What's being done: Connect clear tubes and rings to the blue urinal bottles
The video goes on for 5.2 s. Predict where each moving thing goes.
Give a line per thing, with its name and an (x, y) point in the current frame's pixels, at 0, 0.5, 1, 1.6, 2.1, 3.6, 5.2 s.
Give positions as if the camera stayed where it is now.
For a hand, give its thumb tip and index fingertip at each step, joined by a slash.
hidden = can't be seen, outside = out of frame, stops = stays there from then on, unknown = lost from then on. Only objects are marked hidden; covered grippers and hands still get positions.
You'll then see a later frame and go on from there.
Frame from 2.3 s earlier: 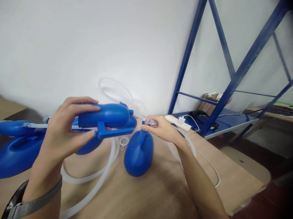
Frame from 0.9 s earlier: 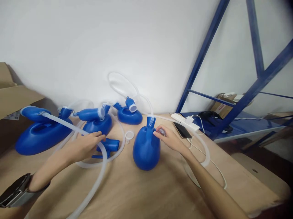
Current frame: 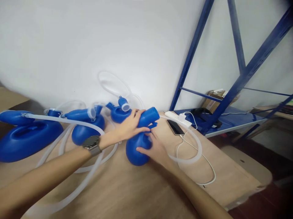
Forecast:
blue funnel receiver with handle: (146, 118) (142, 130) (143, 142) (143, 142) (143, 142) (165, 141) (141, 140)
blue urinal bottle: (138, 149) (138, 150) (138, 150) (139, 150) (138, 151) (151, 147) (139, 152)
clear corrugated tube: (200, 145) (200, 145) (201, 143) (200, 142) (197, 136) (198, 136) (232, 154)
clear plastic ring: (142, 116) (142, 116) (142, 116) (142, 116) (142, 116) (125, 129) hidden
left hand: (149, 129)/(145, 111) (139, 130)/(147, 117) (139, 120)/(143, 125) (145, 116)/(145, 117) (141, 97)/(142, 101) (129, 130)/(123, 130) (133, 142)/(135, 125)
right hand: (137, 148)/(144, 133) (137, 149)/(142, 133) (138, 151)/(147, 127) (139, 153)/(148, 126) (138, 157)/(143, 130) (157, 150)/(155, 134) (187, 137)/(184, 128)

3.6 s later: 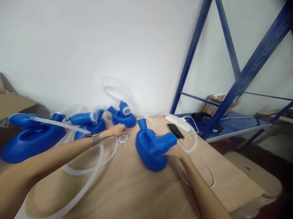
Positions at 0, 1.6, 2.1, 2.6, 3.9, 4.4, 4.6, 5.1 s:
blue funnel receiver with handle: (163, 144) (139, 143) stops
blue urinal bottle: (150, 150) (138, 155) (139, 154) (138, 154) (133, 152) stops
clear corrugated tube: (196, 139) (228, 157) (212, 150) (205, 152) (179, 143) stops
blue funnel receiver with handle: (124, 107) (124, 107) (124, 107) (124, 107) (123, 103) (126, 85) (116, 102) (120, 115)
clear corrugated tube: (111, 78) (111, 78) (111, 78) (111, 78) (111, 78) (118, 29) (85, 47) (37, 84)
white plastic ring: (126, 111) (126, 111) (126, 111) (126, 111) (128, 104) (137, 88) (128, 102) (133, 104)
left hand: (130, 133)/(123, 134) (132, 145)/(135, 128) (132, 145)/(134, 129) (132, 143)/(133, 128) (115, 133)/(116, 123) (108, 116)/(105, 106) (109, 117)/(97, 96) (104, 126)/(107, 113)
right hand: (156, 153)/(154, 138) (186, 141)/(183, 131) (150, 118)/(152, 116) (158, 120)/(158, 120) (123, 106)/(127, 105) (129, 87)/(135, 88) (120, 100)/(128, 95) (132, 103)/(129, 102)

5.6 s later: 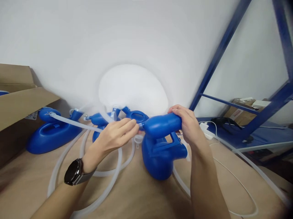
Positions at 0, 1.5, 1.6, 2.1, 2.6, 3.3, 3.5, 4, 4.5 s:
blue funnel receiver with handle: (163, 125) (157, 128) (157, 128) (144, 134) (147, 138) (100, 122) (102, 121) (116, 138) (126, 132)
clear corrugated tube: (126, 63) (100, 93) (102, 100) (127, 114) (138, 124) (154, 137) (166, 123) stops
white plastic ring: hidden (176, 114) (176, 115) (165, 121) (167, 128) (122, 113) (121, 113) (138, 134) (147, 123)
left hand: (136, 130)/(140, 129) (152, 137)/(138, 141) (150, 134)/(137, 140) (145, 141)/(142, 113) (153, 144)/(149, 140) (105, 131)/(106, 117) (106, 130)/(105, 120) (118, 153)/(123, 127) (127, 145)/(130, 120)
right hand: (172, 109)/(169, 116) (164, 111)/(166, 111) (165, 111)/(168, 111) (153, 120)/(159, 118) (160, 115)/(163, 116) (168, 102)/(166, 109) (132, 125)/(136, 115) (136, 135)/(132, 125) (141, 120)/(143, 119)

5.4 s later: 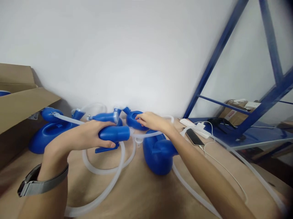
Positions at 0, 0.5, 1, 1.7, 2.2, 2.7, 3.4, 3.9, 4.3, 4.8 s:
blue funnel receiver with handle: (114, 134) (105, 134) (103, 132) (134, 125) (149, 125) (142, 121) (142, 100) (144, 106) (144, 108) (143, 109)
clear corrugated tube: (167, 125) (167, 125) (167, 125) (167, 125) (167, 125) (167, 125) (167, 125) (167, 125) (165, 128) (183, 104)
white plastic ring: (139, 130) (137, 131) (136, 133) hidden hidden (139, 140) stops
left hand: (116, 143)/(116, 131) (106, 144)/(110, 123) (103, 142)/(109, 120) (137, 140)/(129, 116) (147, 138)/(144, 115) (146, 131)/(139, 113) (145, 105)/(138, 96) (147, 111)/(143, 104) (146, 112)/(142, 106) (146, 103)/(145, 114)
right hand: (138, 121)/(135, 123) (135, 133)/(135, 132) (130, 135)/(132, 134) (140, 139)/(140, 108) (152, 128)/(152, 110) (165, 125)/(161, 122) (162, 129)/(157, 128) unknown

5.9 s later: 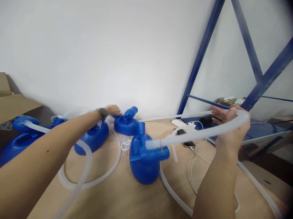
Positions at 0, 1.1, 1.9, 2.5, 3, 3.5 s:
blue urinal bottle: (127, 126) (128, 125) (145, 127) (149, 129) (150, 129) (151, 131)
clear corrugated tube: (240, 119) (227, 119) (162, 123) (160, 126) stops
left hand: (118, 115)/(117, 116) (117, 114)/(115, 111) (133, 117)/(133, 113) (130, 113)/(128, 110) (136, 113)/(131, 116) (139, 119)/(131, 121)
right hand: (232, 108)/(232, 108) (219, 107)/(218, 110) (158, 121)/(164, 117) (152, 128)/(161, 120) (152, 128)/(160, 119) (155, 123)/(162, 118)

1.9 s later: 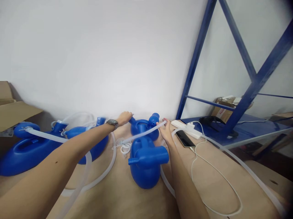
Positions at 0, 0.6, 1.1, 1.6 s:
blue urinal bottle: (144, 129) (148, 131) stops
left hand: (133, 119)/(132, 116) (129, 116)/(127, 113) (135, 116)/(130, 119) (138, 121)/(130, 124)
right hand: (157, 122)/(162, 118) (151, 130)/(160, 121) (151, 130)/(159, 121) (154, 125)/(160, 119)

